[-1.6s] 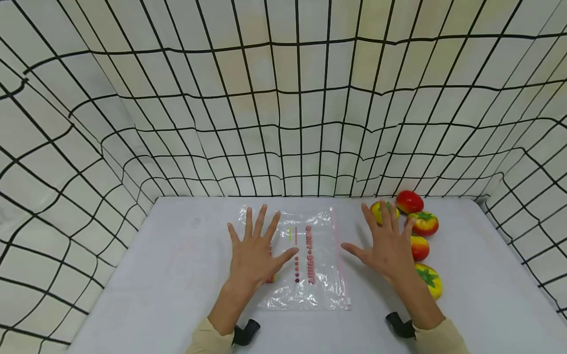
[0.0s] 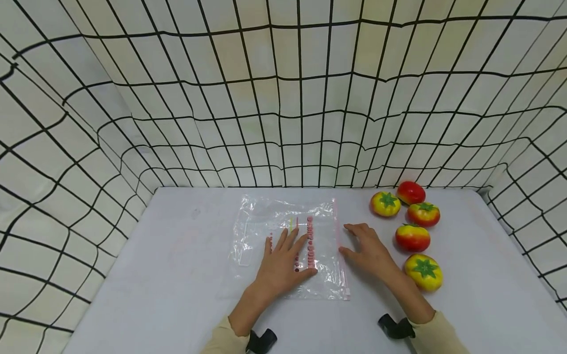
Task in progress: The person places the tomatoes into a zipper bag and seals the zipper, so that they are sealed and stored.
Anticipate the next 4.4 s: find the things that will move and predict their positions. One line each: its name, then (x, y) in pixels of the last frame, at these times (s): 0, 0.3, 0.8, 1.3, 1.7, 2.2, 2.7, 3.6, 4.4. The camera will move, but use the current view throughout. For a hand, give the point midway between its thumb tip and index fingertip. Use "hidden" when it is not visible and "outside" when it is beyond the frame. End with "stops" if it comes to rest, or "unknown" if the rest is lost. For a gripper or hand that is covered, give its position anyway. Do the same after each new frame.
left hand: (301, 250) (298, 252) (296, 251) (295, 252) (290, 250) (285, 248) (282, 246) (293, 249) (303, 255)

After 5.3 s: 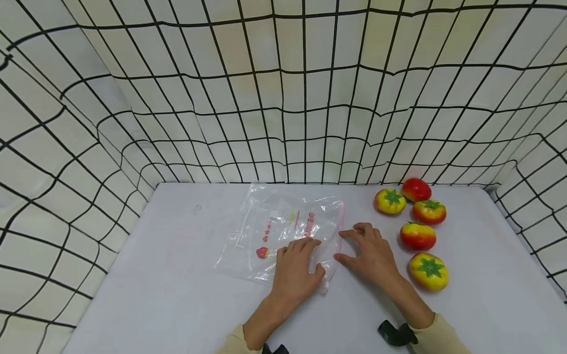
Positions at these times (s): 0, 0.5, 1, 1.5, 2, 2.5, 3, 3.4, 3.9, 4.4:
clear plastic zipper bag: (283, 237) (284, 236) (283, 235) (285, 230) (287, 227) (289, 221) stops
left hand: (309, 252) (306, 260) (313, 253) (311, 250) (308, 247) (300, 234) (302, 231) (299, 229) stops
right hand: (328, 245) (329, 245) (328, 245) (328, 245) (328, 246) (327, 246) (326, 242) (349, 228) (373, 220) (394, 219)

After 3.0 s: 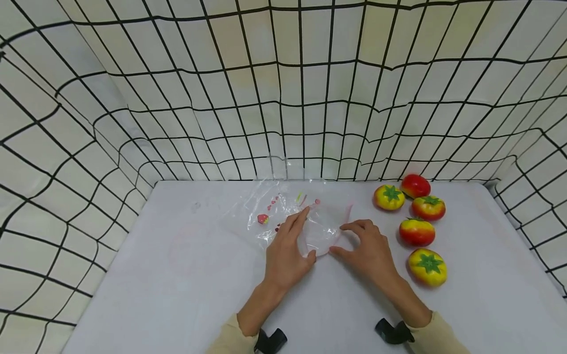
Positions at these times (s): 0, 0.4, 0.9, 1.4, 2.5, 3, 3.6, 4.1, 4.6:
red and yellow tomato: (416, 232) (416, 232) (416, 232) (416, 232) (415, 231) (404, 224) (385, 224) (375, 218) (360, 222)
right hand: (325, 239) (348, 225) (372, 217) (393, 216) (401, 225) (393, 221) (376, 222) (367, 217) (352, 220)

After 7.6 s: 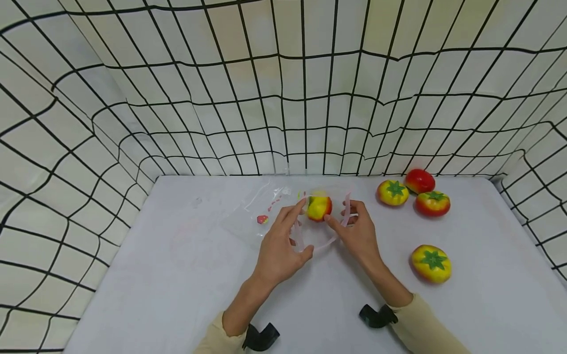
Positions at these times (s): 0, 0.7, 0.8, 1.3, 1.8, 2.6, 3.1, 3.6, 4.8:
yellow and red tomato with green top: (431, 264) (431, 264) (431, 264) (431, 264) (431, 264) (431, 262) (426, 263) (421, 254) (393, 235)
right hand: (324, 211) (356, 211) (362, 212) (386, 223) (407, 234) (414, 255) (411, 260) (405, 253) (383, 234)

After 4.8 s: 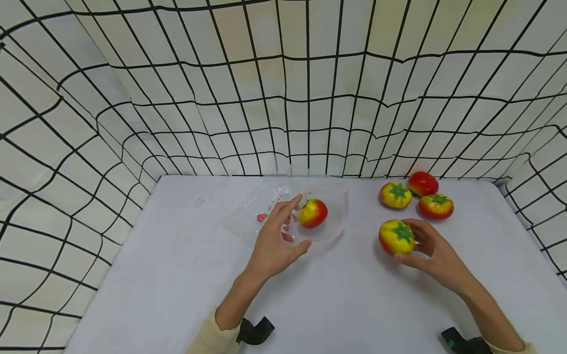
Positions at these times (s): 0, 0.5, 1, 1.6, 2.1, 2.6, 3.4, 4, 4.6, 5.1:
yellow and red tomato with green top: (397, 238) (382, 234) (367, 230) (351, 225) (344, 222) (337, 219) (328, 211) (321, 220) stops
right hand: (385, 236) (371, 233) (361, 232) (345, 227) (339, 224) (331, 219) (337, 214) (342, 210) (368, 198) (379, 195)

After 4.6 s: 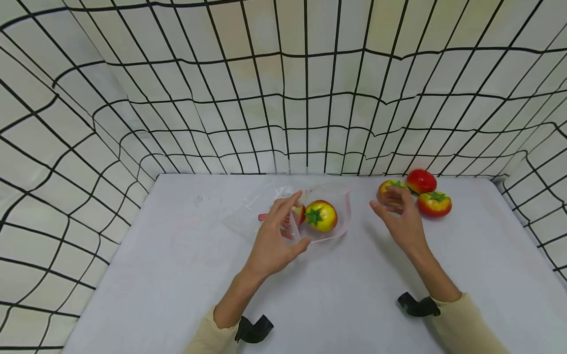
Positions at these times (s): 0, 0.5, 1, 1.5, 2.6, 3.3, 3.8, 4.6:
yellow and red tomato with green top: (393, 192) (393, 192) (394, 193) (394, 193) (378, 204) (365, 209) (360, 211) (349, 215)
right hand: (366, 196) (377, 193) (384, 192) (386, 190) (368, 204) (357, 208) (351, 211) (342, 216)

